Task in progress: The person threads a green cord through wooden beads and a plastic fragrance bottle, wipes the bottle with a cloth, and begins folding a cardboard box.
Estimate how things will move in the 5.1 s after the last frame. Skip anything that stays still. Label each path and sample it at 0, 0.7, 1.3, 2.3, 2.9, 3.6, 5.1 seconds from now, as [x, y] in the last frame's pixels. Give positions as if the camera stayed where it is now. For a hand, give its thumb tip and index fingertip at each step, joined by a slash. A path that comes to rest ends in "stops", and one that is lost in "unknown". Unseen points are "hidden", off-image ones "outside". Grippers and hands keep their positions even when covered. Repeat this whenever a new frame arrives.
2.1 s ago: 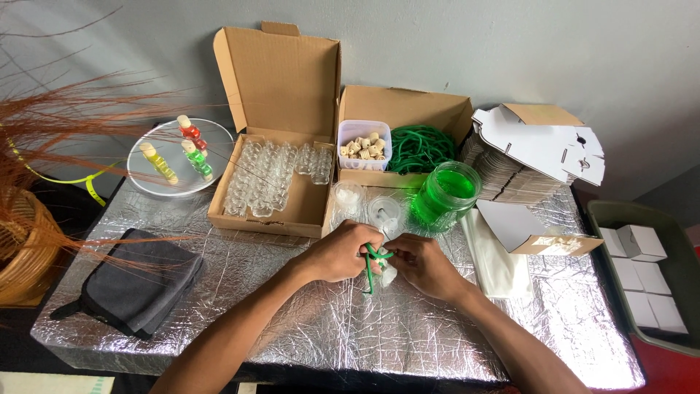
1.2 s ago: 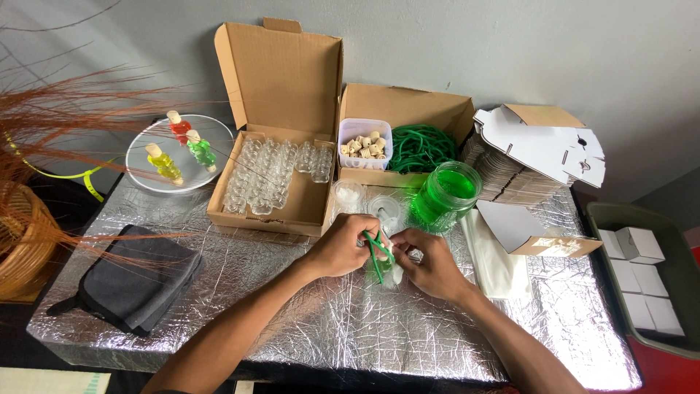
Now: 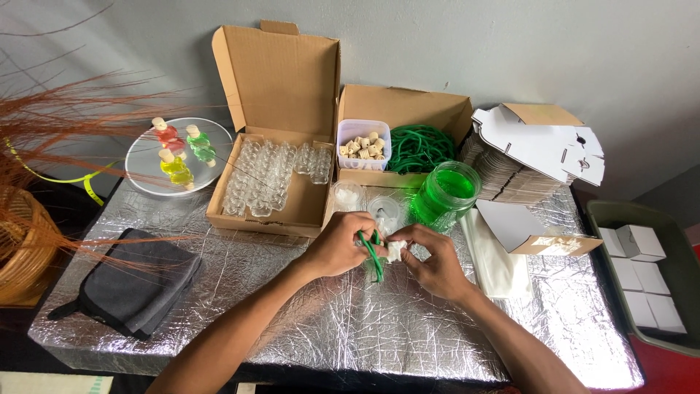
small green fragrance bottle with green cord: [376, 263] [376, 260] [384, 286] [382, 274] [379, 269] [377, 275] [384, 283]
crumpled white tissue: [395, 251] [392, 256] [401, 266] [403, 248] [405, 246] [404, 251] [400, 263]
left hand: [383, 253]/[359, 250] [386, 230]/[378, 255] [374, 214]/[371, 243] [396, 243]/[385, 222] [393, 256]/[393, 214] [374, 257]/[376, 243] [370, 255]/[371, 257]
right hand: [396, 252]/[389, 240] [383, 262]/[383, 257] [380, 273]/[386, 280] [382, 255]/[388, 266] [383, 254]/[386, 258] [387, 255]/[379, 246] [383, 270]/[378, 262]

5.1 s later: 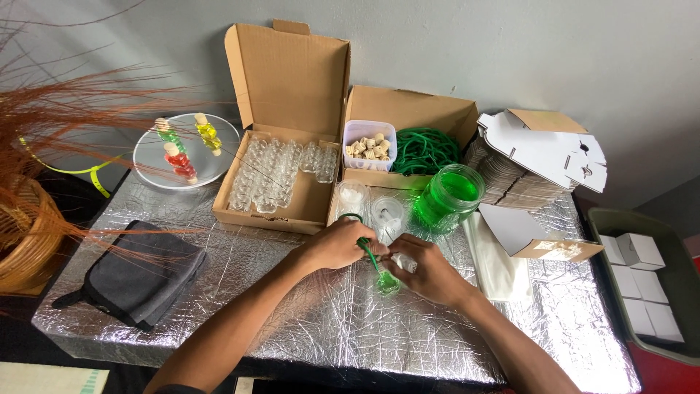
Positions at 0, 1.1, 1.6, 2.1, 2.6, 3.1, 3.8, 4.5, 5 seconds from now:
small green fragrance bottle with green cord: [387, 281] [385, 284] [382, 283] [385, 284] [384, 284] [385, 277] [387, 265] stops
crumpled white tissue: [404, 262] [414, 286] [404, 288] [405, 277] [407, 289] [412, 280] [407, 266] stops
left hand: [374, 254]/[375, 255] [367, 265]/[376, 265] [359, 262]/[374, 264] [363, 265]/[375, 266] [359, 265]/[379, 258] [370, 267]/[385, 263] [382, 256]/[377, 255] [375, 265]/[368, 258] [371, 257]/[370, 256]
right hand: [387, 268]/[382, 260] [408, 299]/[393, 294] [402, 296]/[388, 289] [403, 283]/[388, 275] [406, 296]/[395, 293] [408, 289]/[396, 282] [398, 270]/[390, 262] stops

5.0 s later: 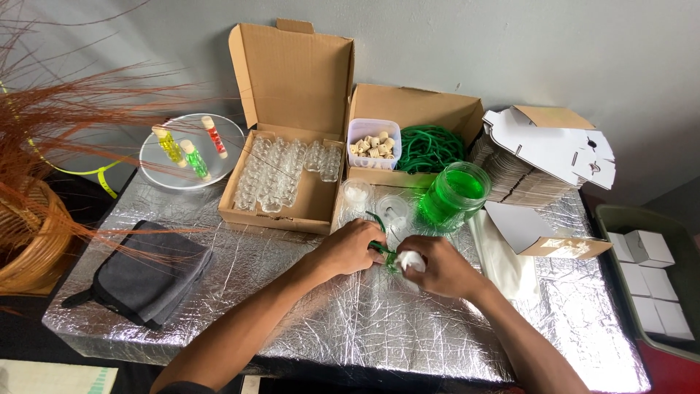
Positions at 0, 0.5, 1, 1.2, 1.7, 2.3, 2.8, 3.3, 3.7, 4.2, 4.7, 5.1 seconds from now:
crumpled white tissue: [410, 263] [407, 267] [411, 268] [416, 256] [414, 277] [407, 257] [406, 262] [406, 264] [406, 260] [404, 270] [412, 262] [412, 263]
right hand: [403, 270]/[394, 259] [400, 273]/[388, 263] [409, 275]/[395, 263] [414, 263]/[401, 251] [420, 281]/[399, 274] [406, 263]/[392, 251] [407, 266]/[391, 253] [404, 271]/[389, 256] [408, 262]/[394, 249] [402, 275]/[389, 262] [412, 270]/[400, 258] [409, 271]/[396, 258]

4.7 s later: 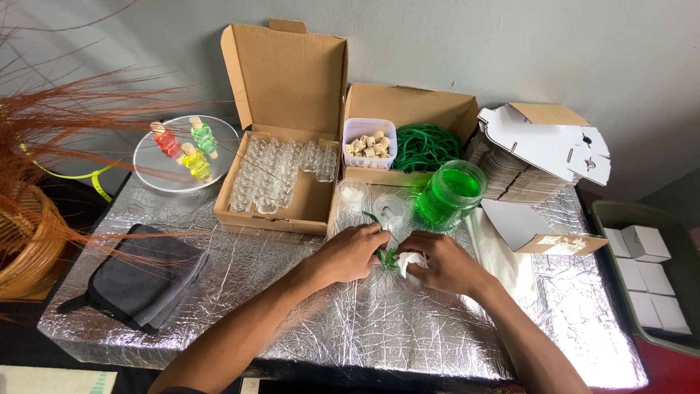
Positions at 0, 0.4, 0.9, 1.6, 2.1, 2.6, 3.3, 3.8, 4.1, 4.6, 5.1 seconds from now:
small green fragrance bottle with green cord: [388, 260] [387, 259] [392, 265] [392, 267] [393, 266] [393, 267] [386, 260] [394, 246] [389, 251] [386, 258] [393, 266]
crumpled white tissue: [409, 262] [409, 263] [410, 257] [409, 258] [412, 259] [413, 260] [414, 271] [428, 248] [422, 251] [426, 232] [426, 229]
left hand: [373, 264]/[381, 254] [372, 263]/[385, 252] [364, 257]/[388, 250] [379, 266]/[389, 254] [380, 266]/[390, 253] [381, 264]/[391, 253] [372, 260]/[380, 250] [369, 243]/[384, 240] [380, 240]/[392, 235] [389, 252]/[401, 245] [391, 257]/[406, 257]
right hand: [409, 270]/[397, 257] [406, 270]/[393, 257] [408, 263]/[392, 250] [401, 266]/[392, 255] [402, 264]/[393, 256] [402, 265]/[393, 257] [412, 268]/[394, 262] [424, 256]/[412, 251] [440, 246]/[415, 241] [409, 265]/[399, 253] [394, 275]/[400, 271]

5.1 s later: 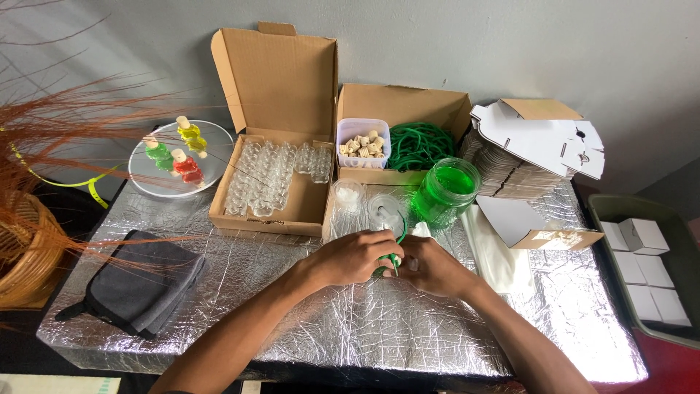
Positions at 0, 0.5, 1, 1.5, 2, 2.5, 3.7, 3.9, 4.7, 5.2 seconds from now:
small green fragrance bottle with green cord: [388, 266] [393, 265] [387, 257] [384, 260] [384, 261] [385, 254] [388, 253] [388, 253] [383, 248] [383, 249]
left hand: [386, 258]/[401, 257] [373, 216]/[377, 209] [371, 252]/[373, 241] [396, 251]/[390, 249] [396, 249]/[385, 250] [391, 244]/[383, 244] [390, 261]/[396, 244] [389, 260]/[396, 243] [387, 258]/[396, 237] [396, 257]/[399, 238]
right hand: [390, 275]/[396, 270] [390, 277]/[398, 274] [384, 272]/[390, 264] [395, 266]/[395, 252] [424, 252]/[417, 235] [445, 240]/[454, 238] [443, 237]/[447, 237] [442, 238]/[448, 236] [454, 235]/[465, 231] [482, 228]/[485, 219]

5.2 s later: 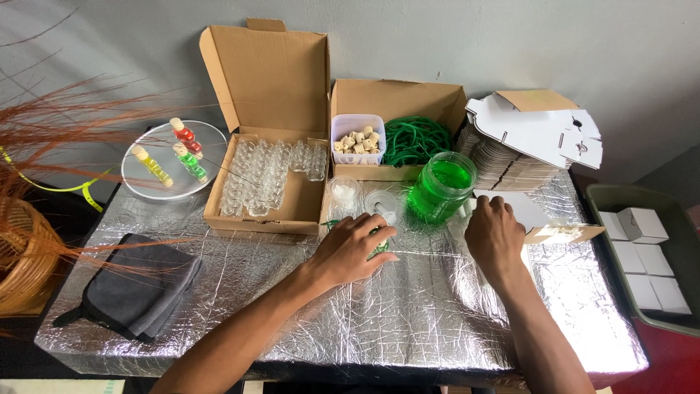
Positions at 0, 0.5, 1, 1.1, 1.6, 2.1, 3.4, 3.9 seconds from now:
partly folded white and brown box blank: [534, 220] [533, 230] [533, 228] [534, 227] [535, 227] [570, 224] [531, 227] [531, 227]
left hand: [394, 254]/[396, 235] [393, 252]/[395, 235] [398, 273]/[405, 268] [398, 285]/[403, 283] [401, 296]/[404, 296] [404, 297]/[401, 295] stops
right hand: [479, 221]/[483, 212] [473, 223]/[478, 209] [477, 232]/[472, 199] [475, 232]/[471, 199] [480, 227]/[474, 200] [511, 197]/[514, 176] [592, 179]/[608, 152] [559, 176]/[595, 142]

